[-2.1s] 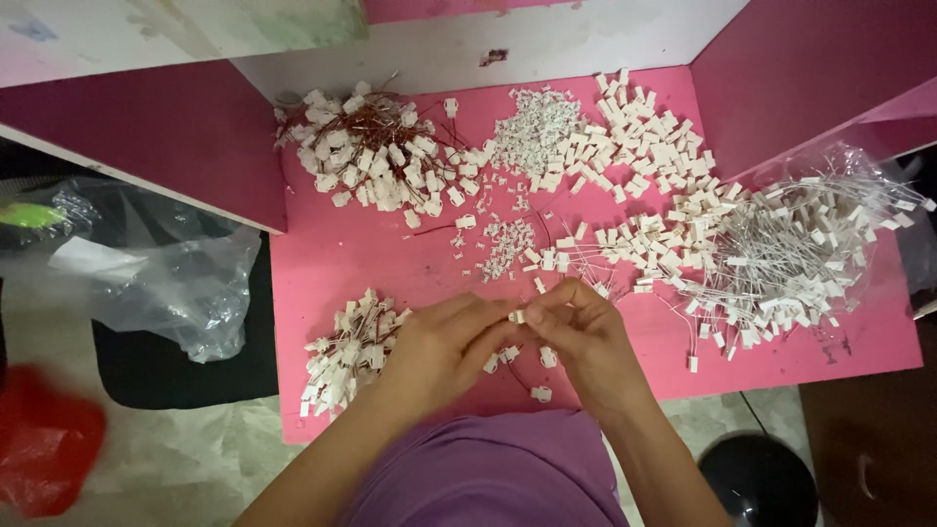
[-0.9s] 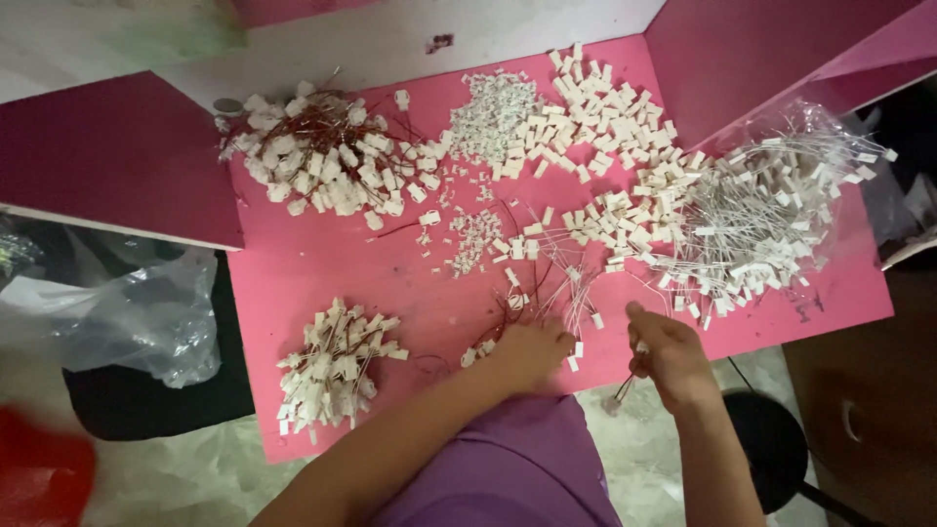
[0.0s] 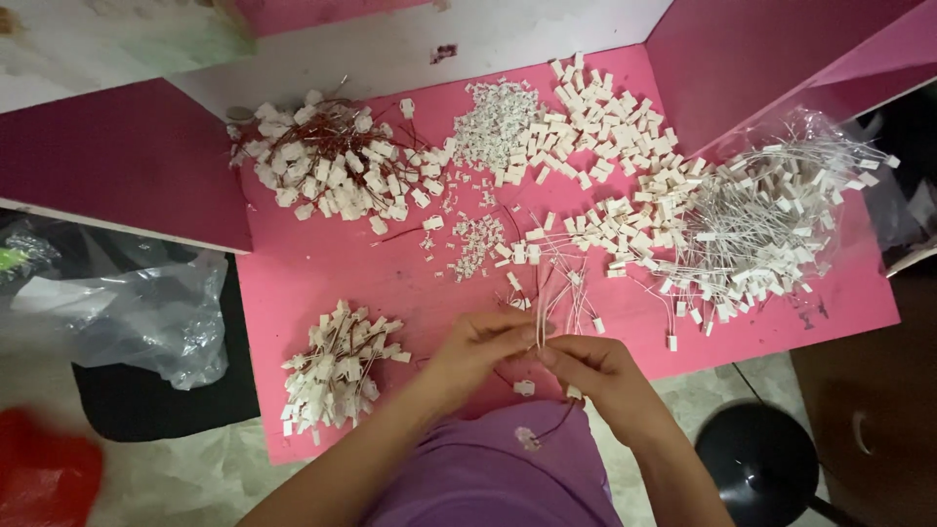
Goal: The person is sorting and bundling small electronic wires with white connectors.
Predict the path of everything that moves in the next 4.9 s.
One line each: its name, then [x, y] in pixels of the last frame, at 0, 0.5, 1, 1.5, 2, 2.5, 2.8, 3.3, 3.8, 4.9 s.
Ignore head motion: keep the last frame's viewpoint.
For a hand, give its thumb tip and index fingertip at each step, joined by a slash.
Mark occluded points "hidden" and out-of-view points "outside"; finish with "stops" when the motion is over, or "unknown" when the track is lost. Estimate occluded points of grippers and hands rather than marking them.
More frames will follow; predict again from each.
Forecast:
red wire lead with white connectors: [558, 423] [604, 457] [573, 468] [586, 399] [562, 397] [540, 385] [561, 331] [547, 325] [533, 318] [496, 329]
white wire lead with white plug: [542, 322] [534, 326] [515, 334] [510, 369] [546, 310] [532, 324] [543, 342] [541, 341] [524, 321] [494, 329]
left hand: [531, 336]/[547, 329] [530, 341]/[543, 340] [505, 279]/[517, 281] [538, 334]/[537, 339] [538, 335]/[525, 342] [527, 318]/[527, 321] [529, 367]/[526, 368] [529, 360]/[523, 365] [510, 332]/[520, 337] [494, 339]/[482, 346]
right hand: [549, 357]/[535, 359] [557, 358]/[531, 373] [528, 380]/[510, 381] [579, 298]/[559, 287] [570, 295]/[558, 282] [562, 295]/[542, 289] [565, 284]/[554, 284] [542, 300]/[558, 282] [555, 316]/[544, 295] [513, 325]/[503, 311]

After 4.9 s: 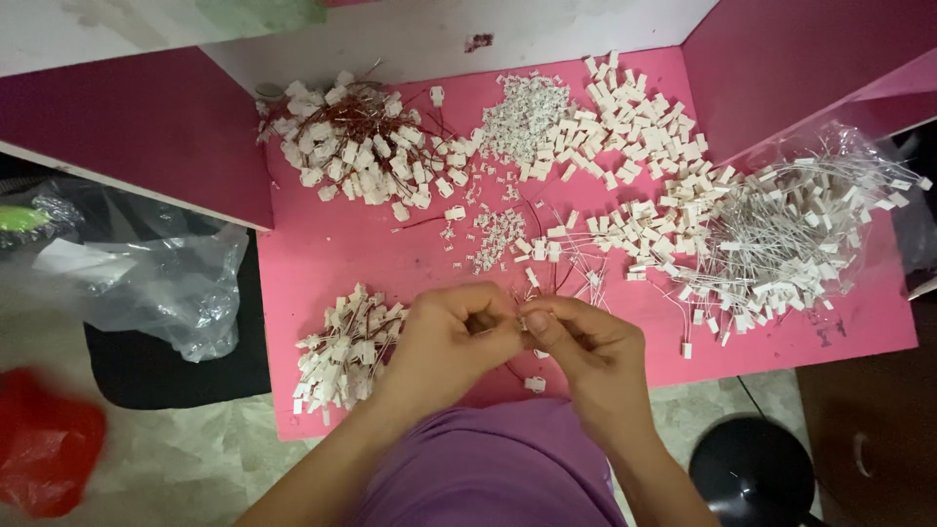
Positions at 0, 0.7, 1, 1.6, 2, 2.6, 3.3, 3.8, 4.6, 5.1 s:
red wire lead with white connectors: [521, 324] [406, 352] [473, 352] [479, 348] [579, 359] [539, 334] [540, 317] [542, 323] [515, 347] [514, 349]
white wire lead with white plug: [518, 324] [399, 354] [467, 351] [473, 351] [576, 360] [531, 333] hidden hidden hidden [485, 346]
left hand: [519, 333]/[507, 339] [392, 374]/[399, 374] [444, 284]/[442, 279] [455, 262]/[457, 253] [489, 309]/[489, 303] [508, 299]/[504, 295] [535, 329]/[542, 304] [538, 338]/[544, 305] [508, 360]/[519, 336] [513, 358]/[528, 338]
right hand: [538, 321]/[528, 307] [472, 332]/[464, 317] [509, 330]/[499, 332] [518, 314]/[503, 322] [618, 325]/[611, 334] [572, 323]/[562, 328] [569, 313]/[556, 308] [570, 318]/[559, 314] [541, 335]/[539, 341] [549, 350]/[544, 346]

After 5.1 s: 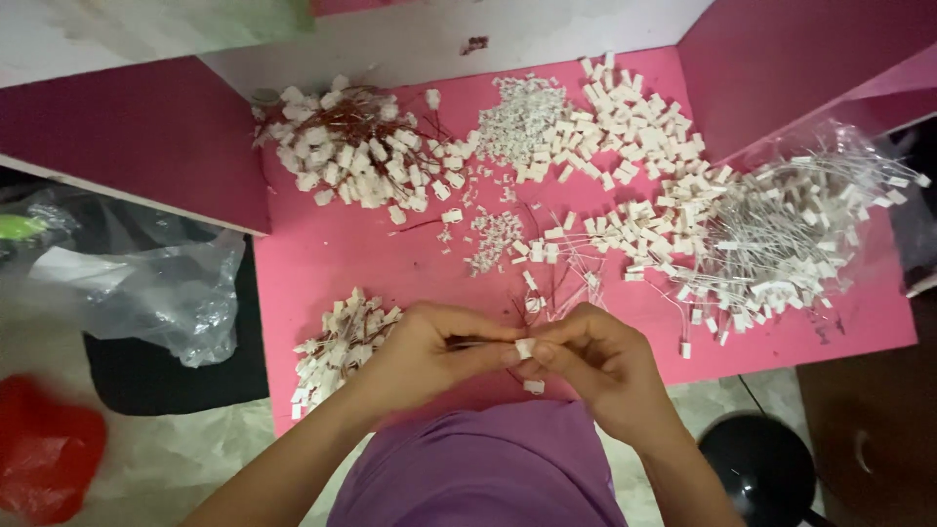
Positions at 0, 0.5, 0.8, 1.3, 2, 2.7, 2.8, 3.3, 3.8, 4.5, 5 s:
red wire lead with white connectors: [512, 347] [511, 348] [525, 347] [533, 346] [520, 351] [501, 344] [396, 305] hidden hidden hidden hidden
white wire lead with white plug: [483, 344] [492, 347] [494, 348] [498, 351] [504, 355] [491, 344] hidden hidden hidden hidden hidden
red wire lead with white connector: [527, 384] [527, 384] [527, 384] [527, 384] [527, 384] [527, 384] [527, 384] [527, 384] [532, 354] [535, 344] [544, 346]
red wire lead with white connector: [483, 356] [483, 356] [483, 356] [483, 356] [483, 356] [483, 356] [483, 356] [483, 356] [479, 313] hidden hidden
left hand: [510, 356]/[525, 336] [517, 375]/[529, 339] [518, 365]/[524, 336] [519, 367]/[520, 346] [521, 370]/[528, 329] [475, 359]/[488, 328] [376, 318]/[379, 303] [404, 326]/[398, 320] [465, 319]/[461, 322] [501, 300]/[515, 315] [504, 306]/[528, 321]
right hand: [547, 347]/[542, 344] [541, 349]/[536, 348] [550, 337]/[528, 346] [560, 334]/[528, 340] [560, 331]/[528, 340] [535, 333]/[516, 342] [569, 323]/[548, 313] [535, 360]/[534, 350] [539, 366]/[542, 351] [544, 344]/[530, 360] [548, 342]/[530, 362]

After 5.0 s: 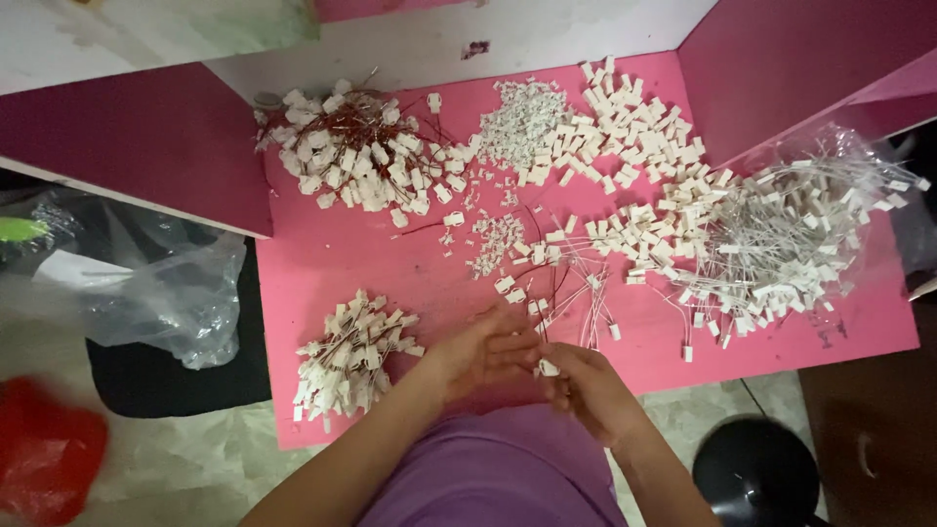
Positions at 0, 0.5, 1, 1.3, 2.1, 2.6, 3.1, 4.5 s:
red wire lead with white connector: [545, 350] [522, 360] [509, 396] [555, 336] [511, 324] hidden hidden [549, 336]
white connector housing: hidden hidden hidden hidden hidden hidden [586, 321] [555, 332]
left hand: [505, 309]/[529, 324] [512, 311]/[525, 309] [542, 350]/[549, 357] [542, 352]/[547, 351] [486, 345]/[483, 348] [510, 344]/[504, 347] [544, 342]/[537, 346] [539, 344]/[528, 351]
right hand: [549, 345]/[531, 366] [525, 366]/[510, 379] [580, 324]/[564, 327] [577, 328]/[570, 322] [629, 270]/[627, 262] [612, 255]/[613, 254] [605, 319]/[583, 309] [560, 331]/[541, 322]

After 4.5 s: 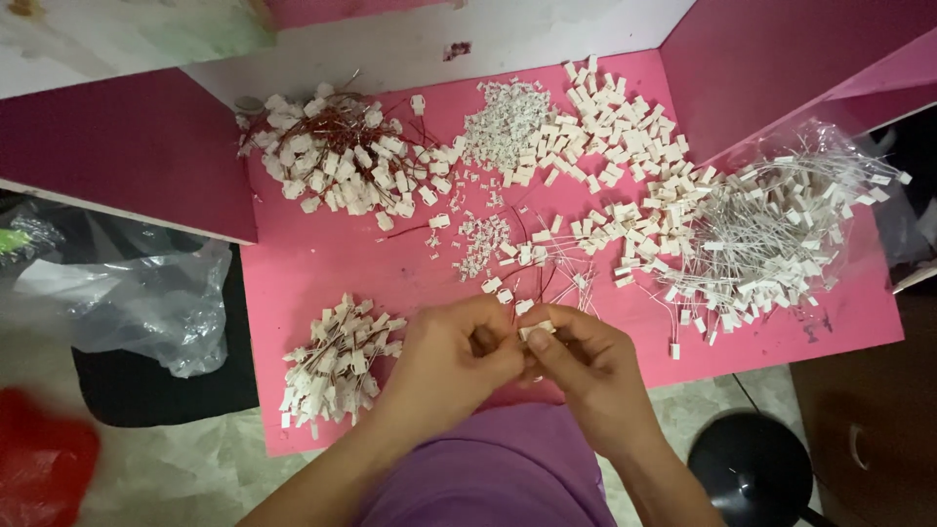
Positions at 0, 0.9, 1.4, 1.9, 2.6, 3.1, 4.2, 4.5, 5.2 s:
red wire lead with white connector: [521, 338] [498, 353] [476, 337] [476, 336] [506, 309] [508, 327] [514, 340] [517, 364] [524, 414]
white connector housing: [536, 332] [531, 333] [518, 319] [513, 317] [514, 303] [516, 325] [520, 342] [527, 344] hidden
left hand: [518, 345]/[508, 352] [445, 252]/[449, 244] [458, 243]/[455, 229] [474, 252]/[468, 237] [508, 317]/[514, 286] [501, 345]/[508, 317] [505, 357]/[507, 335] [527, 364]/[527, 342] [572, 334]/[586, 328]
right hand: [540, 331]/[522, 322] [541, 323]/[529, 324] [523, 303]/[506, 308] [519, 300]/[503, 307] [533, 304]/[521, 311] [536, 316]/[534, 315] [534, 331]/[533, 333] [538, 333]/[534, 334] [601, 367]/[598, 370]

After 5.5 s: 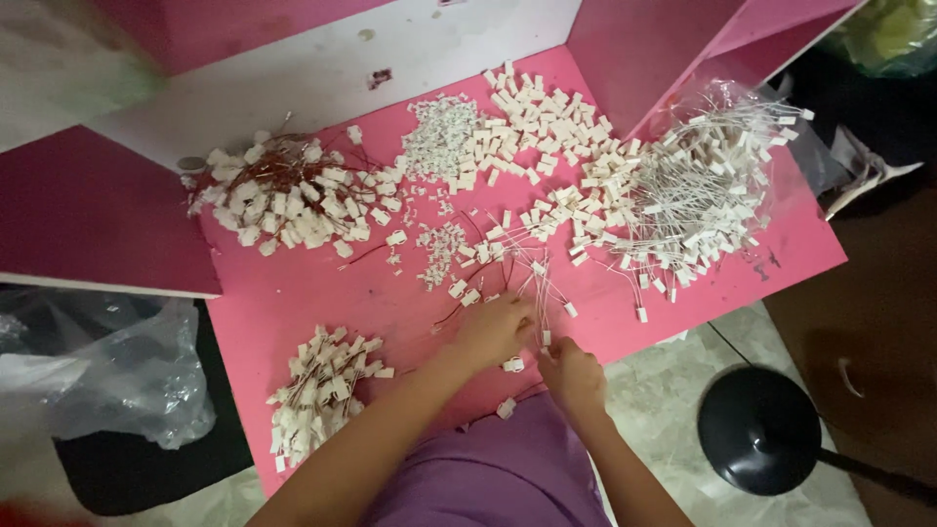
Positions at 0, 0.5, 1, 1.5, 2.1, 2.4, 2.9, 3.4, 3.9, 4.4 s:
red wire lead with white connector: [488, 414] [510, 385] [481, 440] [520, 391] [524, 406] [524, 417] [506, 385] [467, 303] [462, 307] [492, 325]
white connector housing: hidden hidden hidden [566, 350] [562, 355] [555, 361] [542, 352] [520, 319] [514, 325] [497, 326]
white wire lead with white plug: [543, 319] [514, 314] [475, 330] [480, 385] [468, 399] [469, 400] [498, 328] [495, 342] [490, 340] [490, 330]
left hand: [530, 329]/[537, 313] [512, 320]/[522, 320] [465, 271]/[485, 264] [515, 351]/[530, 354] [493, 359]/[512, 378] [492, 365]/[504, 384] [486, 342]/[491, 342] [484, 356]/[473, 363] [484, 366]/[472, 366] [482, 348]/[472, 351]
right hand: [543, 352]/[555, 350] [513, 340]/[507, 339] [490, 382]/[487, 378] [556, 305]/[538, 295] [547, 313]/[529, 307] [537, 318]/[523, 316] [529, 314]/[521, 313] [538, 306]/[515, 307] [525, 322]/[520, 312] [513, 320]/[498, 308]

